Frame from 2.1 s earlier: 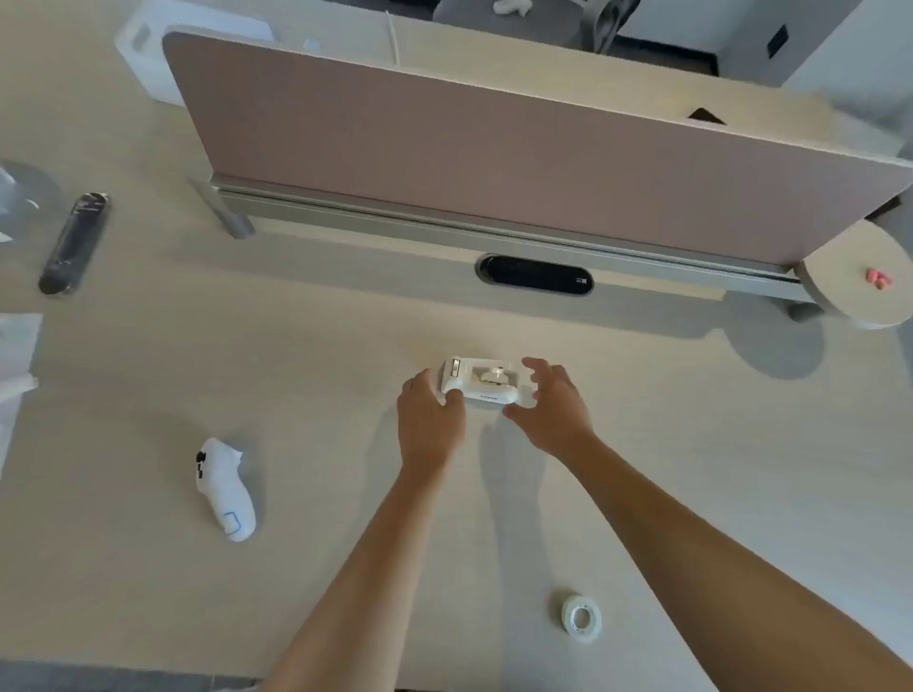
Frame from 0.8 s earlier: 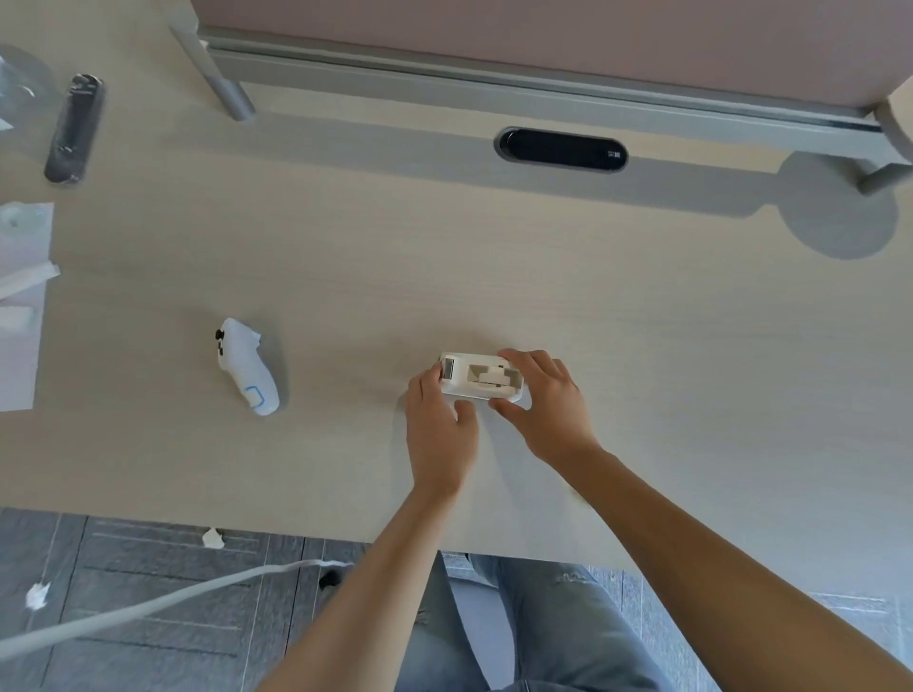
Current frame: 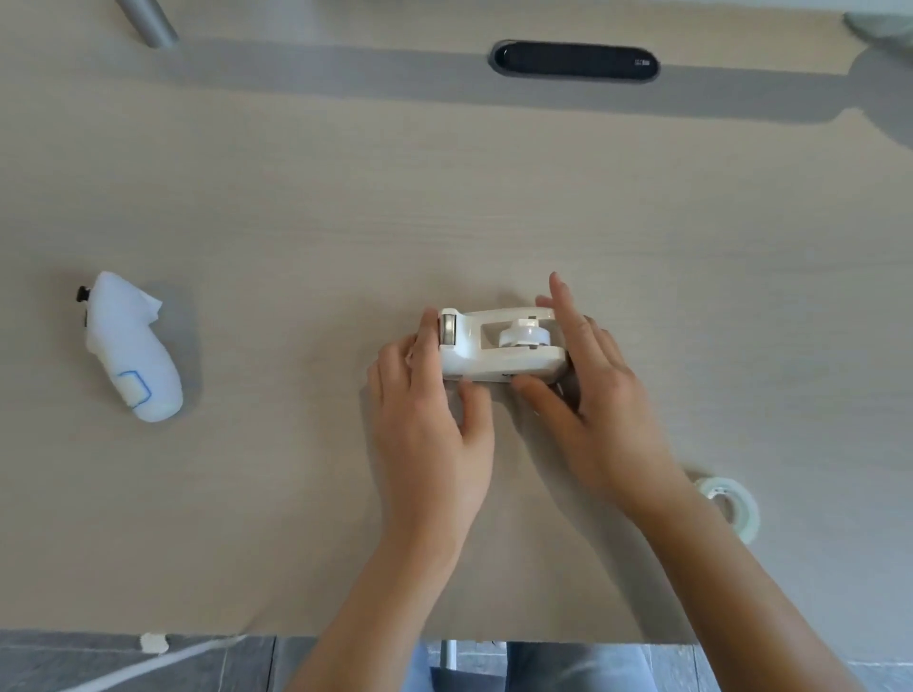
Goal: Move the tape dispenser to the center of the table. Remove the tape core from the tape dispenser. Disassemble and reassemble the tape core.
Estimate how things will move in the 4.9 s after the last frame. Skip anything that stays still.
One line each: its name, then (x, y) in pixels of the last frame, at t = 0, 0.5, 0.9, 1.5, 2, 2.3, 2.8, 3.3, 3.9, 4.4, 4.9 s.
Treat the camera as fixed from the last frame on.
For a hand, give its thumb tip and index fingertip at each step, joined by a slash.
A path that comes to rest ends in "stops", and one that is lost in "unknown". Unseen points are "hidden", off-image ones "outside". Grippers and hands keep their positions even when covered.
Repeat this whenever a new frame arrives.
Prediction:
white tape dispenser: (502, 347) (515, 445) (518, 477) stops
small white square spindle hub: (525, 337) (538, 425) (541, 473) (543, 471) (559, 468) (583, 447) (649, 614) (668, 671) outside (690, 684) (680, 618)
empty white tape core ring: (525, 332) (538, 419) (542, 468) (540, 457) (560, 449) (582, 427) (643, 567) (658, 605) (681, 626) (674, 597) (657, 538)
left hand: (459, 382)/(429, 317) (481, 471)/(455, 414) (500, 505)/(448, 431) (493, 497)/(453, 433) (491, 498)/(447, 431) (489, 513)/(421, 445) (621, 618)/(645, 610) (627, 630)/(662, 651) (668, 677)/outside (658, 643)/(687, 685) (658, 628)/(654, 591)
right hand: (526, 376)/(560, 283) (532, 467)/(568, 381) (580, 501)/(584, 450) (557, 464)/(556, 460) (577, 459)/(578, 454) (614, 440)/(607, 445) (699, 603)/(671, 590) outside/(671, 677) outside outside (678, 629)/(706, 603)

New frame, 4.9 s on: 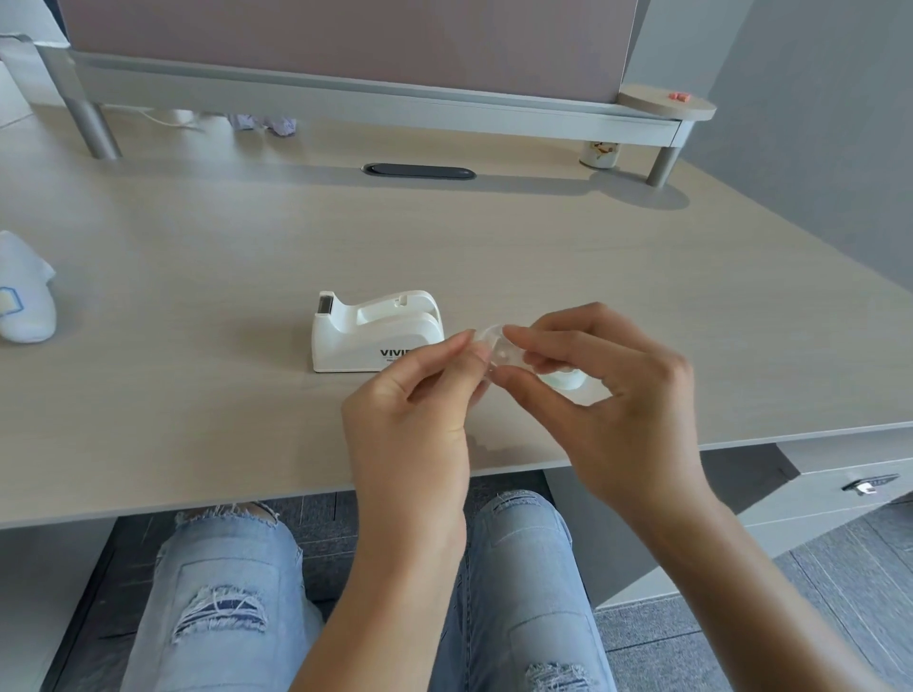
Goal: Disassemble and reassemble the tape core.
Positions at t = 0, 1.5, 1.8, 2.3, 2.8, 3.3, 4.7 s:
small white square spindle hub: (504, 351) (702, 369) (714, 346) (691, 358) (657, 374) (619, 383) (513, 359)
empty white tape core ring: (496, 350) (621, 409) (653, 373) (621, 363) (621, 363) hidden hidden
roll of clear tape: (562, 372) (562, 372) (562, 372) (578, 369) (566, 416) (528, 394) (494, 353)
left hand: (482, 348)/(480, 338) (620, 392)/(631, 384) (657, 349)/(661, 354) (576, 399)/(584, 350) (557, 480)/(580, 421) (525, 399)/(528, 381) (505, 381)/(491, 352)
right hand: (508, 367)/(518, 332) (703, 371)/(704, 355) (713, 346)/(711, 334) (685, 356)/(686, 342) (656, 372)/(651, 358) (607, 397)/(624, 357) (545, 376)/(540, 355)

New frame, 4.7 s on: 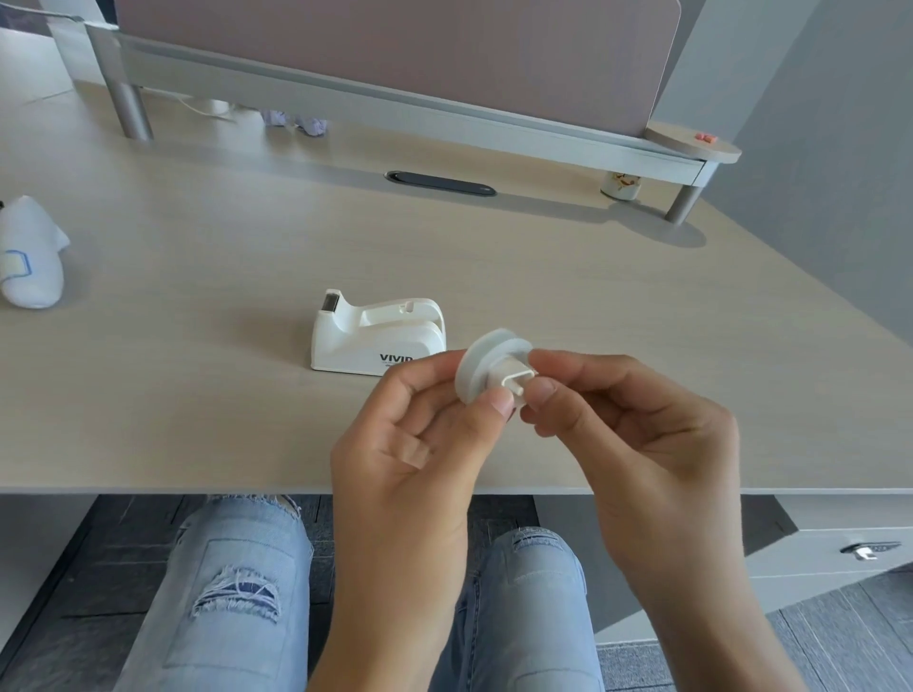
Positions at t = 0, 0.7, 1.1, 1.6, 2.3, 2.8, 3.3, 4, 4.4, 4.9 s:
small white square spindle hub: (514, 378) (510, 382) (509, 384) (512, 378) (503, 391) (504, 396) (507, 393) (526, 393) (523, 394) (513, 395)
roll of clear tape: (495, 370) (498, 376) (498, 379) (499, 374) (493, 389) (495, 392) (500, 391) (525, 391) (523, 395) (514, 398)
left hand: (502, 400)/(492, 368) (513, 404)/(504, 368) (502, 408)/(508, 380) (506, 401)/(504, 364) (504, 415)/(509, 377) (502, 425)/(516, 380) (521, 411)/(520, 376) (515, 412)/(513, 387) (518, 407)/(513, 385) (500, 400)/(500, 378)
right hand: (545, 399)/(541, 377) (533, 395)/(551, 364) (544, 397)/(555, 361) (544, 382)/(532, 366) (542, 385)/(524, 377) (543, 383)/(522, 376) (535, 382)/(527, 372) (557, 407)/(532, 387) (548, 408)/(532, 391) (538, 402)/(518, 390)

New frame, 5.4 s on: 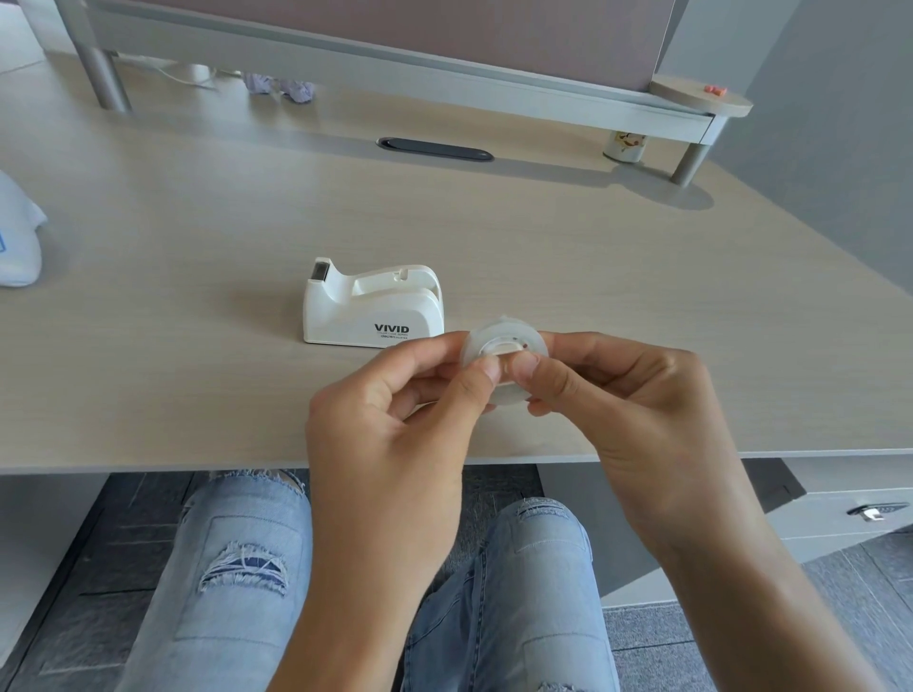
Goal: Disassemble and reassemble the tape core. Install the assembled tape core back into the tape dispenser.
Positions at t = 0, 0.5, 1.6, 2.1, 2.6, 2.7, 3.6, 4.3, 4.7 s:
small white square spindle hub: (505, 358) (518, 360) (488, 330) (420, 286) (421, 226) (426, 219) (405, 273) (398, 278) (398, 279)
roll of clear tape: (504, 360) (513, 355) (489, 327) (418, 281) (420, 219) (423, 212) (405, 266) (395, 272) (395, 273)
left hand: (489, 360)/(489, 338) (488, 364)/(496, 335) (453, 338)/(464, 306) (404, 296)/(398, 262) (379, 229)/(382, 203) (381, 216)/(383, 190) (351, 284)/(311, 236) (359, 300)/(306, 242) (358, 297)/(308, 235)
right hand: (526, 359)/(512, 350) (542, 364)/(514, 358) (508, 335)/(490, 315) (430, 294)/(428, 272) (418, 239)/(424, 214) (425, 233)/(429, 208) (404, 266)/(400, 263) (398, 254)/(389, 262) (388, 254)/(380, 258)

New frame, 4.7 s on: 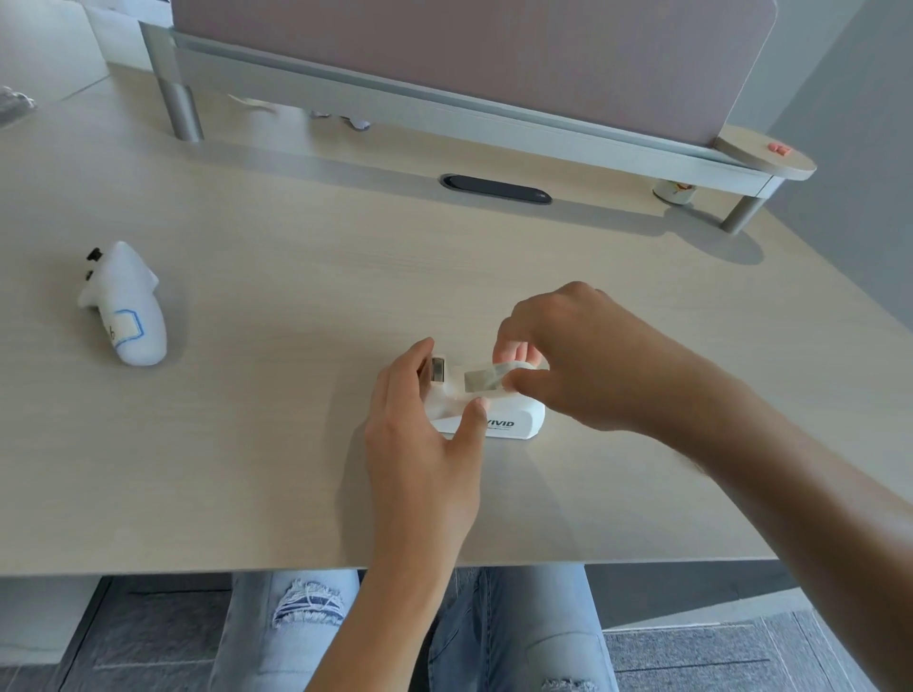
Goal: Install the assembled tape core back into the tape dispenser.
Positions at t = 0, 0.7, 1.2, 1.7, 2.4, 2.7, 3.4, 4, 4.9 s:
left hand: (474, 397)/(430, 336) (476, 403)/(458, 367) (504, 378)/(505, 366) (519, 361)/(523, 364) (510, 360)/(513, 334) (504, 352)/(506, 331) (506, 369)/(506, 366) (523, 357)/(524, 376) (424, 353)/(435, 357)
right hand: (506, 361)/(493, 357) (541, 385)/(536, 353) (522, 379)/(522, 366) (531, 379)/(523, 362) (538, 378)/(524, 365) (537, 376)/(521, 362) (528, 376)/(521, 359) (532, 376)/(523, 360) (496, 372)/(492, 369)

